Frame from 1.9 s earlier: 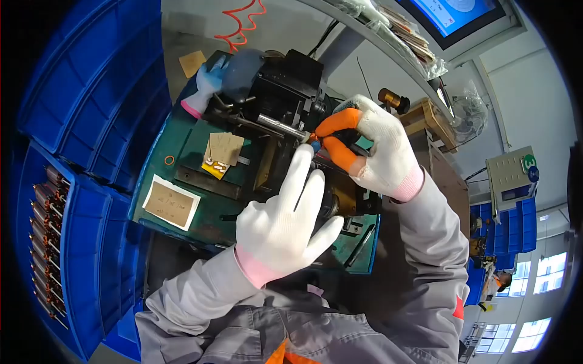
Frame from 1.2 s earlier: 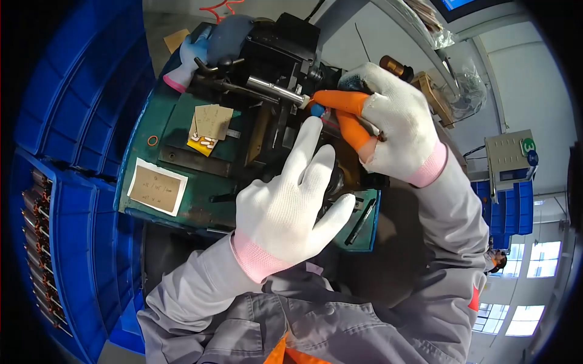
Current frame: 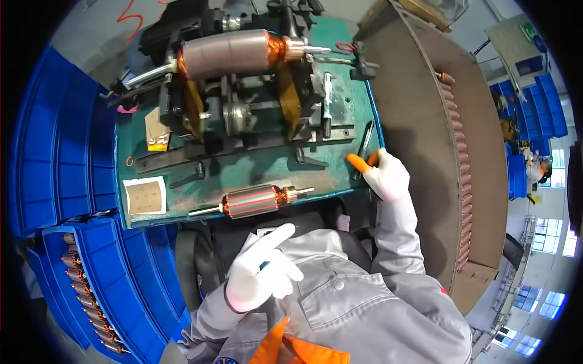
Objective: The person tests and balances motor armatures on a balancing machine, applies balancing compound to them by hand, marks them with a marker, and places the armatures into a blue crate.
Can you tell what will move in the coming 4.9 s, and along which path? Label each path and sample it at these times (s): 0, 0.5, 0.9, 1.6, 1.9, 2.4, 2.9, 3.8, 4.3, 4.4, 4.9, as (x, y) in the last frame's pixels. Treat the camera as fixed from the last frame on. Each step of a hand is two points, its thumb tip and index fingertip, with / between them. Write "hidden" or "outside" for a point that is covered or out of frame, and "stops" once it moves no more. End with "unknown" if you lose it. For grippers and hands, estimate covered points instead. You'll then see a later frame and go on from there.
copper-wound motor armature: (228, 55) (228, 55) (228, 55) (228, 55) (228, 55) (228, 55) (228, 55) (228, 55) (228, 55) (228, 55) (148, 4)
copper-wound motor armature: (251, 201) (251, 201) (251, 201) (251, 201) (251, 201) (251, 201) (251, 201) (251, 201) (243, 208) (243, 200) (275, 218)
black marker: (364, 146) (330, 206) (315, 206) (314, 198) (332, 196) (368, 155) stops
lump of blue balancing putty: (264, 266) hidden hidden (252, 250) (255, 243) (264, 226) (266, 255) (295, 286) hidden hidden hidden
left hand: (283, 270)/(285, 231) (290, 239)/(281, 223) (272, 246)/(284, 255) (266, 239)/(270, 234) (282, 240)/(302, 242) (225, 232)/(227, 165) (161, 246)/(198, 174) (292, 286)/(290, 243) (217, 172)/(225, 120) (312, 109)/outside (106, 70)/(111, 38)
right hand: (355, 161)/(374, 167) (317, 230)/(299, 213) (283, 214)/(276, 193) (292, 208)/(279, 202) (307, 220)/(295, 211) (319, 197)/(322, 175) (280, 281)/(279, 260) (289, 291)/(268, 274) (258, 229)/(248, 204) (261, 224)/(243, 202) (299, 244)/(278, 211)

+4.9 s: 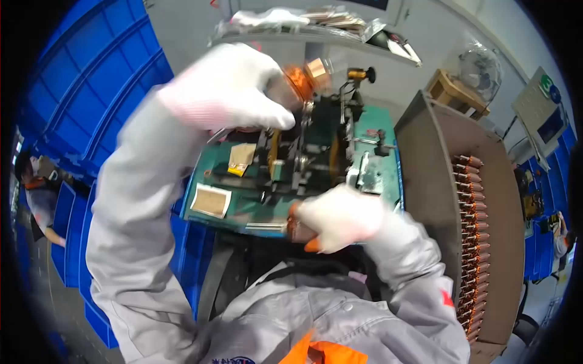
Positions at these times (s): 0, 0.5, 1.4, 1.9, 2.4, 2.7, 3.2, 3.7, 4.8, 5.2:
copper-wound motor armature: (281, 93) (211, 264) (276, 255) (282, 259) (246, 235) (227, 241) (104, 218) (117, 205) stops
copper-wound motor armature: (308, 227) (288, 120) (304, 126) stops
empty blue plastic crate: hidden hidden hidden hidden hidden hidden hidden hidden (166, 345) (141, 334)
left hand: (281, 120)/(271, 104) (167, 265)/(204, 231) (251, 237)/(297, 234) (234, 239)/(300, 244) (202, 224)/(253, 204) (180, 226)/(235, 213) (91, 205)/(100, 209) (106, 196)/(103, 202) (184, 311)/(182, 315) unknown
right hand: (319, 246)/(311, 222) (295, 138)/(285, 115) (295, 212)/(278, 206) (292, 220)/(266, 210) (269, 281)/(246, 190) (241, 286)/(227, 189) (254, 249)/(249, 207) (211, 278)/(202, 249) (216, 278)/(210, 265) unknown

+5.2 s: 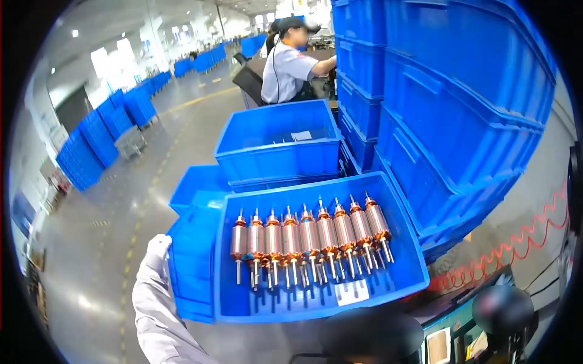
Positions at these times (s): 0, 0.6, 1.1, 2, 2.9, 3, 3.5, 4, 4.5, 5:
empty blue plastic crate: (218, 282) (263, 264) (349, 267) (353, 269) (344, 236) stops

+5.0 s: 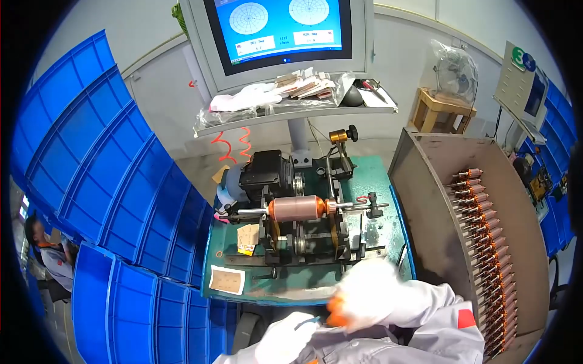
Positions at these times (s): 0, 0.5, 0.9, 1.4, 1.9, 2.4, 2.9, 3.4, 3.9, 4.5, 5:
copper-wound motor armature: (295, 208) (303, 205) (301, 206) (302, 207) (300, 206) (300, 205) (299, 206) (286, 214) (286, 214) (284, 209) (283, 209)
lump of blue balancing putty: (314, 321) (305, 215) (296, 225) (289, 217) (289, 223) (289, 222) (287, 226) (284, 272) (280, 253) (276, 235) (277, 238)
left hand: (303, 325)/(306, 324) (302, 220)/(303, 208) (294, 226)/(298, 202) (292, 223)/(289, 214) (290, 226)/(287, 218) (288, 225)/(286, 217) (289, 229)/(286, 220) (268, 252)/(297, 272) (307, 287)/(308, 286) (276, 239)/(274, 235) (280, 241)/(272, 238)
right hand: (345, 310)/(350, 300) (372, 254)/(381, 248) (377, 237)/(377, 224) (354, 217)/(356, 208) (329, 210)/(321, 193) (331, 223)/(320, 200) (328, 228)/(323, 209) (315, 260)/(301, 240) (340, 275)/(350, 264) (307, 193)/(312, 189) (278, 208)/(266, 202)

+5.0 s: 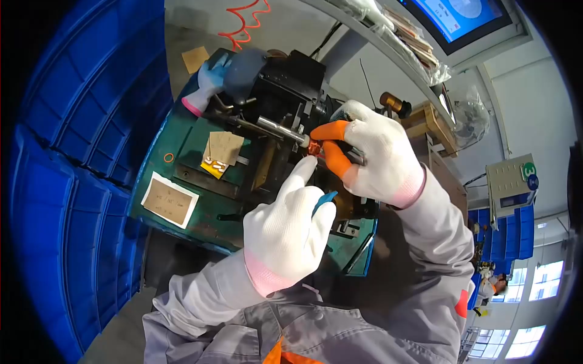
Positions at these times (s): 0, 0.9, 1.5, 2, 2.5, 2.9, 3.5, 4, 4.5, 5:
copper-wound motor armature: hidden hidden hidden (439, 211) (436, 281) (278, 254) (280, 258) (281, 257) (274, 257) (269, 256)
white marker with black cap: hidden (358, 209) (358, 209) (358, 209) (358, 209) (357, 204) (343, 275) (352, 282) (338, 262) (336, 260)
lump of blue balancing putty: (324, 201) (325, 303) hidden hidden hidden hidden hidden hidden hidden hidden
left hand: (326, 206)/(317, 197) (332, 311)/(330, 306) unknown
right hand: (335, 152)/(325, 134) (461, 262)/(455, 267) unknown

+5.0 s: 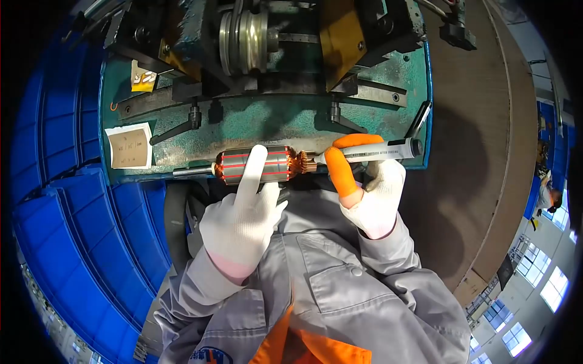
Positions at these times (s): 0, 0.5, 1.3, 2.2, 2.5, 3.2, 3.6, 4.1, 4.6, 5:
white marker with black cap: (369, 153) (382, 163) (400, 137) (375, 45) (375, 45) (375, 45) (375, 45) (375, 45) hidden hidden
left hand: (270, 209)/(269, 187) (278, 216)/(275, 194) (327, 258)/(348, 227) (252, 244)/(225, 151) (275, 269)/(265, 178) unknown
right hand: (328, 162)/(336, 152) (343, 167)/(352, 156) (395, 154)/(385, 152) (309, 280)/(283, 278) (311, 290)/(314, 284) (462, 154)/(470, 150) (472, 133)/(472, 127) (505, 101)/(506, 86) unknown

